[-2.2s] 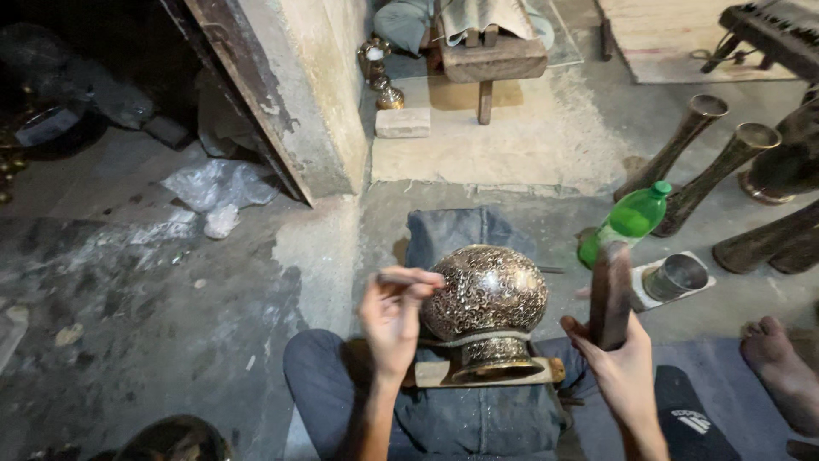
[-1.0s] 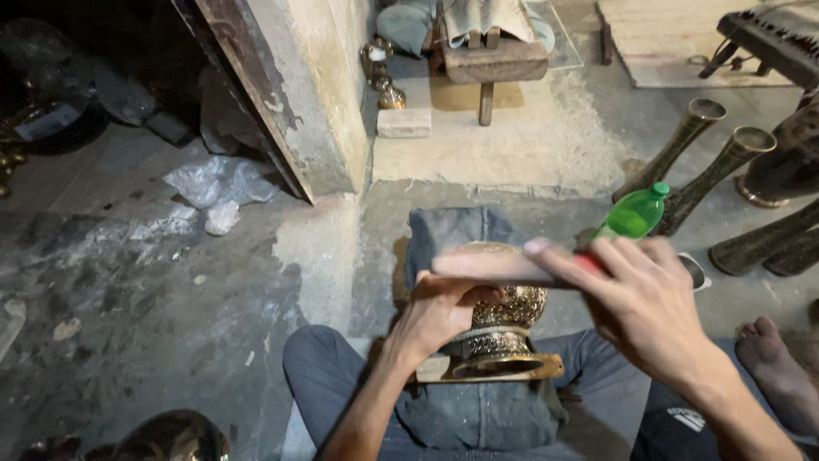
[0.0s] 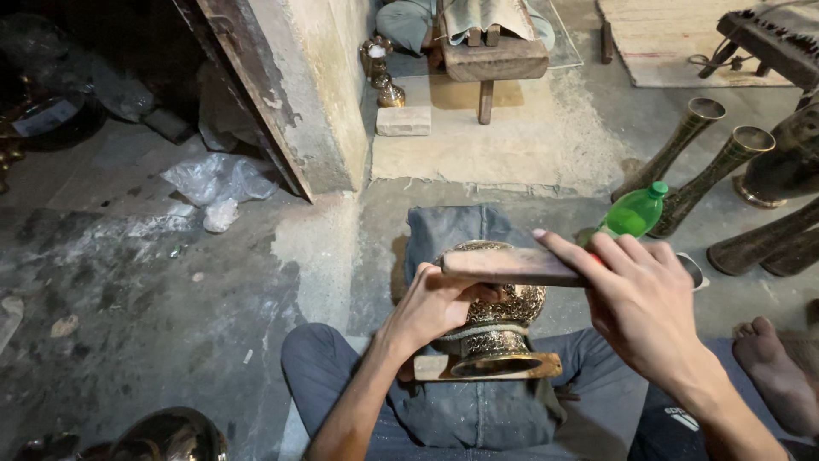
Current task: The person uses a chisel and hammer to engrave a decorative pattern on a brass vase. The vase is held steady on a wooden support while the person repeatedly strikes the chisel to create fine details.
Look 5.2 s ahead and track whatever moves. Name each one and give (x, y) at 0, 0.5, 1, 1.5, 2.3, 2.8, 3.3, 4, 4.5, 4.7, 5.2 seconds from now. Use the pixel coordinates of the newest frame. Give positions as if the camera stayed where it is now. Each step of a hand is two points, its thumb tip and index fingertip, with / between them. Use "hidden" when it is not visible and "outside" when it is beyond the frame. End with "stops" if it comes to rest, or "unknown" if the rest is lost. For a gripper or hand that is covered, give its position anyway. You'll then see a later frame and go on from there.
small metal chisel: (442, 246) (394, 221) (407, 240) (409, 240) (467, 246) (468, 246) (473, 247) (478, 250) stops
wooden mallet stick: (525, 268) (574, 244) (569, 250) (628, 323) (514, 151) (464, 155) (470, 218) (475, 220) (497, 220) (481, 225) (494, 219)
left hand: (478, 284)/(495, 278) (409, 222)/(404, 220) (419, 242)/(416, 238) (429, 247)/(426, 241) (473, 261)/(476, 255) (469, 259)/(475, 253) (476, 261)/(482, 257) (470, 259)/(478, 252) stops
right hand: (586, 279)/(561, 225) (543, 269)/(551, 260) (540, 280)/(538, 265) (593, 326)/(604, 322) (545, 211)/(541, 183) (530, 215)/(487, 151) (547, 233)/(492, 181) (553, 238)/(503, 181) (562, 233)/(527, 190) (555, 235)/(516, 188) (553, 253)/(522, 187)

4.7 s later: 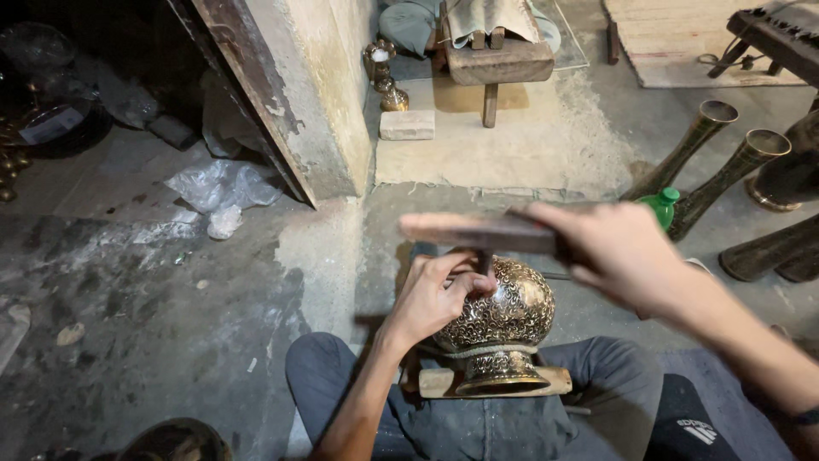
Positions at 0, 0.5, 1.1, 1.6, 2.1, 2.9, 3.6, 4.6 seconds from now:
wooden mallet stick: (486, 234) (500, 228) (545, 246) (591, 235) (497, 219) (526, 218) (624, 322) (508, 230)
left hand: (471, 269)/(488, 259) (474, 267)/(489, 263) (489, 273)/(498, 272) (480, 266)/(491, 246) (482, 264)/(490, 256) (485, 267)/(489, 265) (484, 277)/(485, 271) (477, 279)/(492, 270)
right hand: (563, 245)/(523, 197) (561, 262)/(529, 195) (596, 288)/(566, 214) (593, 275)/(601, 250) (539, 217)/(522, 185) (575, 247)/(555, 196) (601, 339)/(614, 332) (560, 238)/(539, 211)

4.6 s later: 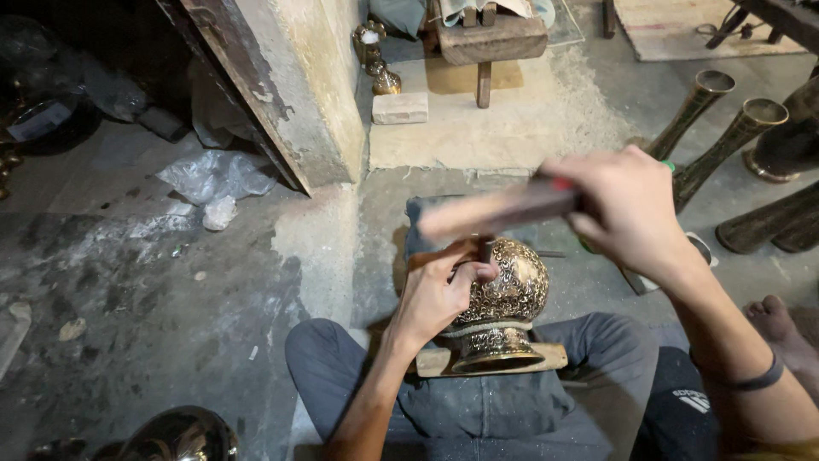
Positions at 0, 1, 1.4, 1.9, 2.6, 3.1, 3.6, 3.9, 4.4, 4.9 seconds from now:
small metal chisel: (485, 251) (492, 251) (462, 242) (463, 247) (470, 240) (468, 239) (473, 241) (474, 240) (478, 243) (483, 240)
wooden mallet stick: (502, 209) (532, 189) (543, 232) (609, 291) (479, 206) (486, 197) (492, 159) (480, 201) (483, 208) (500, 204)
right hand: (554, 215)/(532, 188) (566, 228)/(547, 187) (577, 251)/(575, 206) (587, 304)/(597, 280) (554, 199)/(502, 168) (572, 200)/(519, 160) (539, 210)/(517, 151) (556, 215)/(505, 166) (562, 223)/(520, 177) (574, 223)/(523, 175)

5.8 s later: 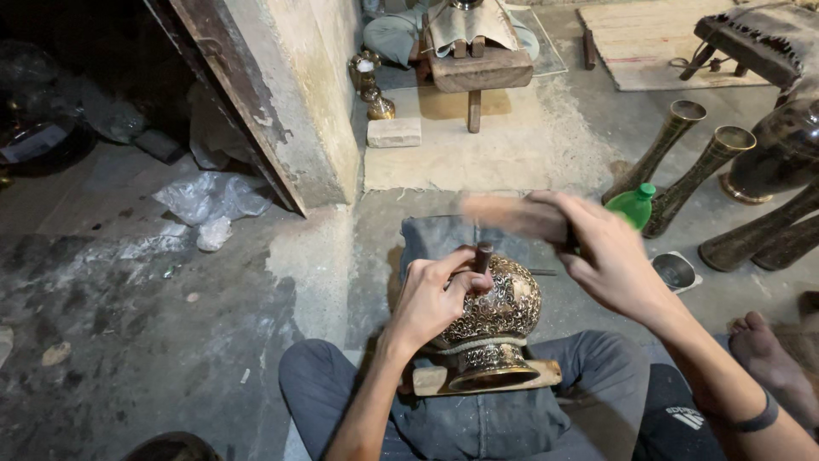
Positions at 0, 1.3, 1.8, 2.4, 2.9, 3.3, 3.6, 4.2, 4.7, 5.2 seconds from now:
small metal chisel: (482, 259) (430, 297) (447, 291) (451, 285) (452, 281) (452, 282) (454, 281) (456, 279) (461, 283) (463, 282)
wooden mallet stick: (522, 218) (619, 307) (517, 234) (442, 224) (452, 230) (444, 259) (441, 243) (440, 250) (459, 259) (458, 258)
left hand: (470, 270)/(482, 258) (451, 303)/(447, 298) (461, 295)/(456, 290) (460, 291)/(463, 286) (461, 290)/(461, 280) (460, 288)/(462, 280) (462, 288)/(463, 284) (463, 285)/(466, 281) stops
right hand: (562, 254)/(538, 197) (590, 339)/(597, 324) (544, 280)/(557, 253) (523, 235)/(510, 201) (557, 214)/(527, 195) (544, 233)/(511, 210) (541, 230)/(510, 207) (529, 248)/(510, 223) (547, 242)/(501, 216) (555, 233)/(502, 206)

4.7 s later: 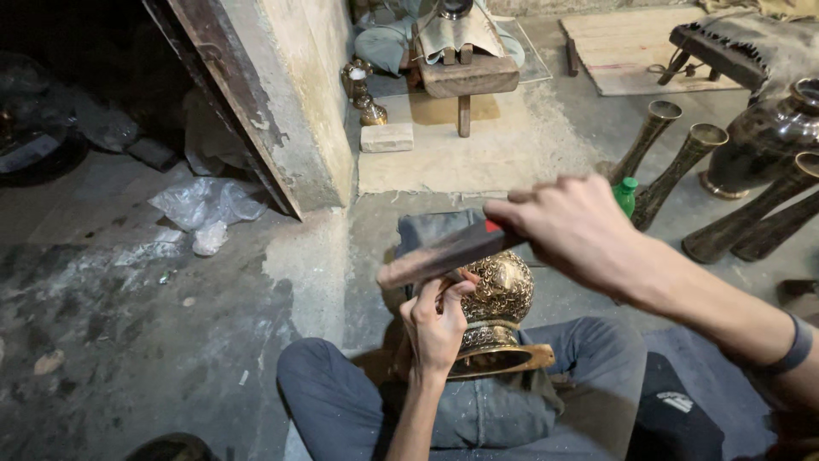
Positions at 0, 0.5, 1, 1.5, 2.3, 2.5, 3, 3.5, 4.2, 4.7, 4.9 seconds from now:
wooden mallet stick: (454, 251) (453, 250) (472, 212) (462, 216) (468, 253) (470, 247) (502, 241) (458, 269) (465, 262) (473, 258) (474, 246)
right hand: (538, 233)/(493, 209) (545, 222)/(495, 198) (533, 240)/(521, 199) (527, 242)/(512, 200) (548, 244)/(517, 225) (556, 240)/(524, 220) (556, 258)/(542, 215) (533, 244)/(508, 222) (539, 246)/(525, 224) (549, 249)/(525, 227) (547, 260)/(528, 217)

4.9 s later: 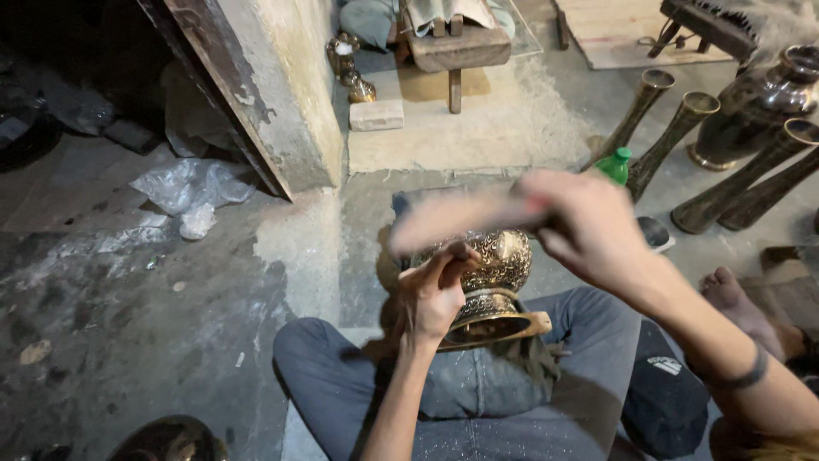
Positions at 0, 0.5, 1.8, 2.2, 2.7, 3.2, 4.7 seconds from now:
small metal chisel: (461, 251) (461, 252) hidden (384, 227) (469, 242) hidden hidden
wooden mallet stick: (471, 218) (515, 188) (497, 242) (621, 289) (651, 319) (526, 235) (479, 243)
left hand: (463, 256)/(465, 246) (463, 258)/(468, 245) (464, 276)/(477, 260) (405, 230)/(406, 229) (477, 251)/(478, 232) (470, 249)/(482, 235) (464, 254)/(474, 248)
right hand: (544, 228)/(525, 186) (545, 213)/(527, 156) (579, 255)/(554, 215) (602, 308)/(620, 290) (600, 344)/(632, 312) (581, 251)/(562, 208) (557, 230)/(548, 211)

